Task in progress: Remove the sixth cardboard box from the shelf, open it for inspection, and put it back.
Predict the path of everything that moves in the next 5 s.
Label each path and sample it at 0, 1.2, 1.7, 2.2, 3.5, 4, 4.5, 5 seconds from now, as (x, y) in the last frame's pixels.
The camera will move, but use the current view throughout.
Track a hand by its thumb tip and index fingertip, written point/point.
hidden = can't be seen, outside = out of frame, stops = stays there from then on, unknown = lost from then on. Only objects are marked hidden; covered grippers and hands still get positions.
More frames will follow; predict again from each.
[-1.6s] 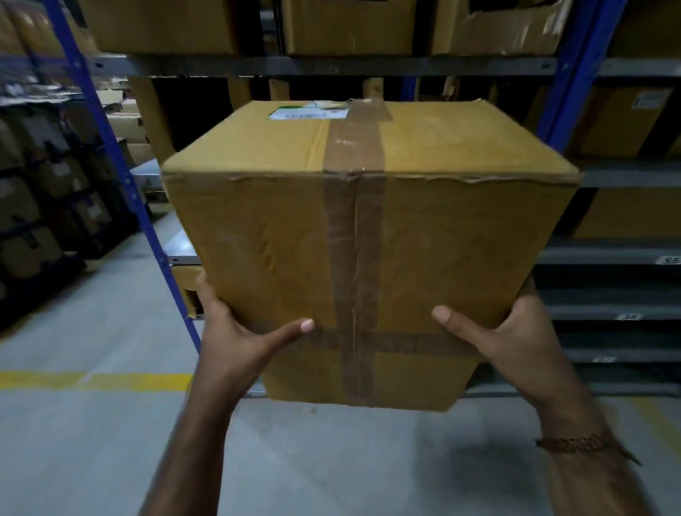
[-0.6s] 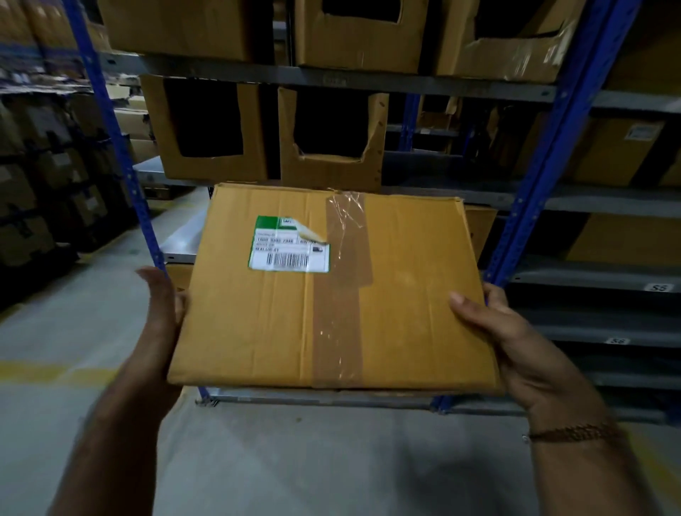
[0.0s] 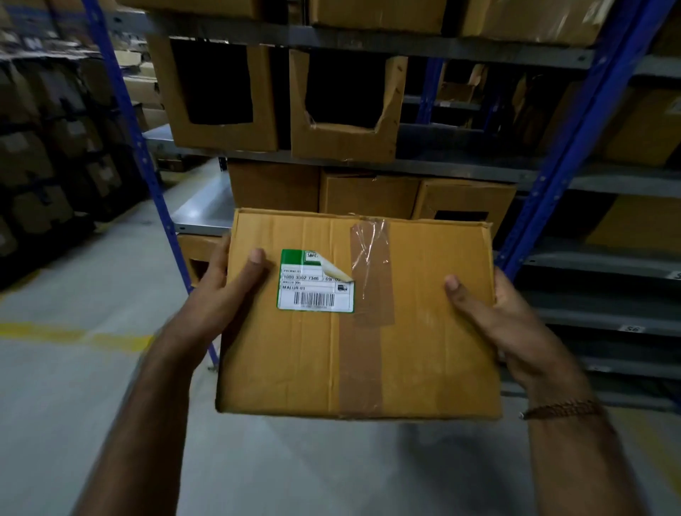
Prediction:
wide cardboard box with brown tape and shipping label: (360, 316) (365, 358) (340, 324) (296, 306) (369, 264) (468, 215) (466, 195) (452, 182)
left hand: (268, 245)/(245, 236) (324, 301)/(321, 294) (326, 356)/(319, 297) (251, 364)/(253, 324) (255, 249)/(263, 243) (393, 198)/(394, 185) (460, 143)/(454, 124) (496, 125)/(458, 93)
right hand: (444, 283)/(463, 252) (385, 258)/(386, 301) (323, 316)/(360, 317) (371, 326)/(371, 298) (456, 241)/(444, 242) (582, 172)/(572, 170) (600, 131)/(590, 125) (629, 99)/(600, 116)

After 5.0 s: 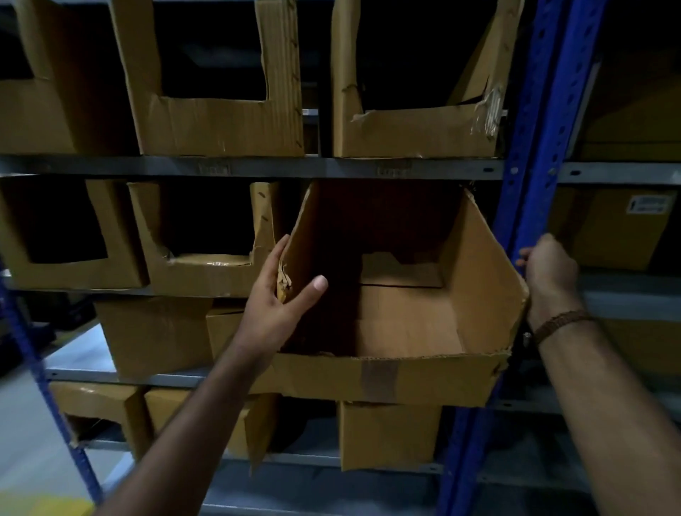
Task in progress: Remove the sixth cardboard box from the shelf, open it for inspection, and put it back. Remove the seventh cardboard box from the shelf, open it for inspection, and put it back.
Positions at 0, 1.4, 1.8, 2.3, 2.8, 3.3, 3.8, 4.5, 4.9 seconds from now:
wide cardboard box with brown tape and shipping label: (394, 298) (393, 249) (379, 249) stops
long cardboard box with clear tape and cut-out end: (154, 335) (154, 335) (154, 335) (154, 335) (154, 335) (154, 335) (149, 330) (124, 334) (85, 331)
left hand: (327, 286)/(289, 234) (350, 328)/(329, 269) (315, 304)/(295, 295) (133, 397)/(129, 392) (76, 368)/(75, 364) (101, 331)/(79, 327) (103, 328)/(97, 307) (53, 324)/(59, 303) (16, 301)/(19, 300)
right hand: (542, 227)/(510, 249) (410, 317)/(416, 286) (343, 323)/(345, 313) (194, 398)/(184, 397) (119, 375)/(111, 370) (146, 347)/(155, 335) (140, 344)/(170, 331) (151, 332)/(178, 319) (133, 309)/(133, 320)

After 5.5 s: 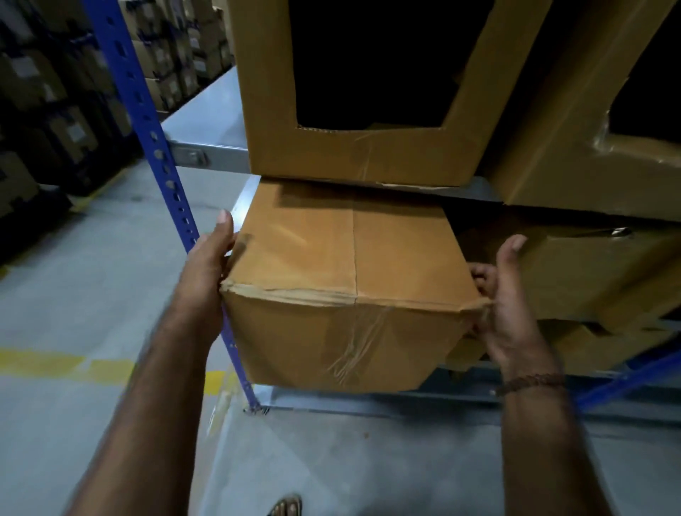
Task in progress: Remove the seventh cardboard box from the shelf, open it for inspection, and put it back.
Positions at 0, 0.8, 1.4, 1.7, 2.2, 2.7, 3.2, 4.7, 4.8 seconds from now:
long cardboard box with clear tape and cut-out end: (351, 287) (386, 454) outside outside outside outside outside outside outside
left hand: (228, 209)/(259, 237) (293, 474)/(261, 431) outside outside outside unknown
right hand: (514, 236)/(449, 266) (487, 491)/(477, 447) outside outside unknown

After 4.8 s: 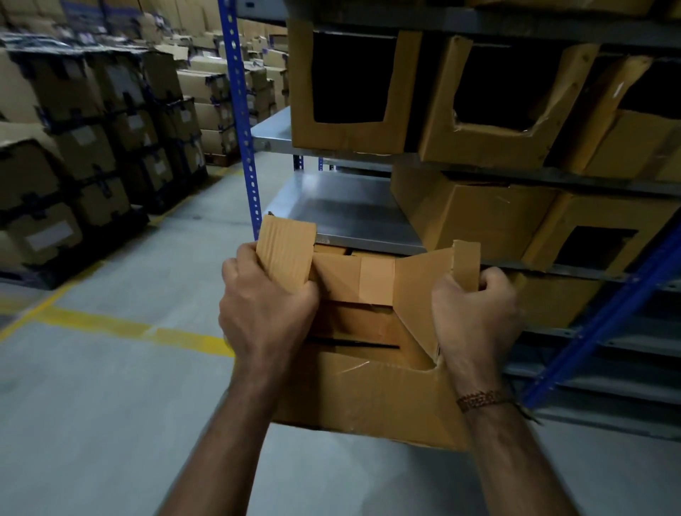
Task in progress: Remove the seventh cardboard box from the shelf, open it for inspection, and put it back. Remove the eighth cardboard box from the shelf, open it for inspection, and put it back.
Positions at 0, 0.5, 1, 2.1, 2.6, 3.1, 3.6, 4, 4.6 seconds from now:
long cardboard box with clear tape and cut-out end: (367, 340) (364, 275) (341, 280) (334, 235) (336, 208) (334, 198) (342, 196) stops
left hand: (311, 274)/(259, 246) (298, 268)/(249, 247) (286, 326)/(252, 313) (301, 262)/(265, 223) (307, 214)/(279, 202) (308, 198)/(289, 195) (323, 210)/(310, 218) (388, 206)/(380, 208) (463, 217)/(467, 183)
right hand: (444, 272)/(454, 280) (448, 264)/(463, 272) (400, 347)/(417, 335) (370, 237)/(411, 251) (358, 224)/(391, 209) (357, 206)/(367, 197) (368, 205)/(371, 202) (407, 214)/(408, 213) (500, 218)/(494, 223)

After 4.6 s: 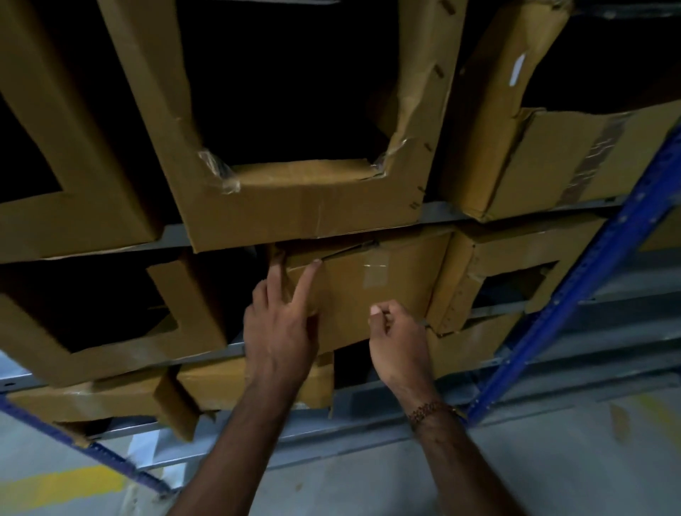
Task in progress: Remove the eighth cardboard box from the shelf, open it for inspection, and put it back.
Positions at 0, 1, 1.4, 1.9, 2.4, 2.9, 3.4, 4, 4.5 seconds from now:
long cardboard box with stapled edge and cut-out end: (362, 287) (348, 302) (350, 310) (345, 318) (348, 334) (344, 357) (355, 434) (358, 491) outside
left hand: (317, 316)/(307, 260) (303, 304)/(273, 264) (275, 282)/(258, 261) (265, 297)/(233, 278) (281, 317)/(243, 296) (274, 337)/(239, 333) (277, 413)/(224, 381) outside outside
right hand: (377, 304)/(371, 311) (429, 272)/(427, 283) (449, 276)/(438, 280) (416, 300)/(423, 271) (413, 311)/(424, 283) (420, 308)/(417, 302) (422, 386)/(417, 360) outside outside

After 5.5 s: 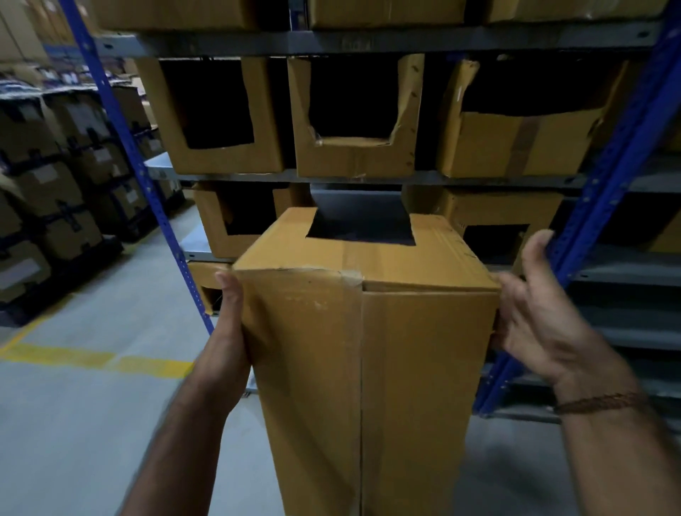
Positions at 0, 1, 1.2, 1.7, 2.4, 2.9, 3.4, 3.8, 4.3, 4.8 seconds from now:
long cardboard box with stapled edge and cut-out end: (364, 356) (328, 380) (324, 376) (312, 387) (277, 391) (295, 328) (334, 306) (349, 309) (350, 295) (378, 269)
left hand: (230, 273)/(264, 268) (279, 339)/(246, 321) (282, 348)/(246, 329) (256, 375)/(224, 350) (218, 295)/(222, 314) (200, 337)/(213, 317) (247, 356)/(254, 321) (261, 358)/(269, 327) (270, 303)/(265, 284) (330, 303)/(304, 251)
right hand: (524, 239)/(449, 276) (373, 303)/(387, 344) (414, 283)/(402, 336) (401, 378)/(391, 383) (389, 394)/(367, 411) (378, 356)/(366, 351) (413, 354)/(399, 337) (429, 361)/(413, 343) (439, 271)/(426, 288) (439, 301)/(457, 245)

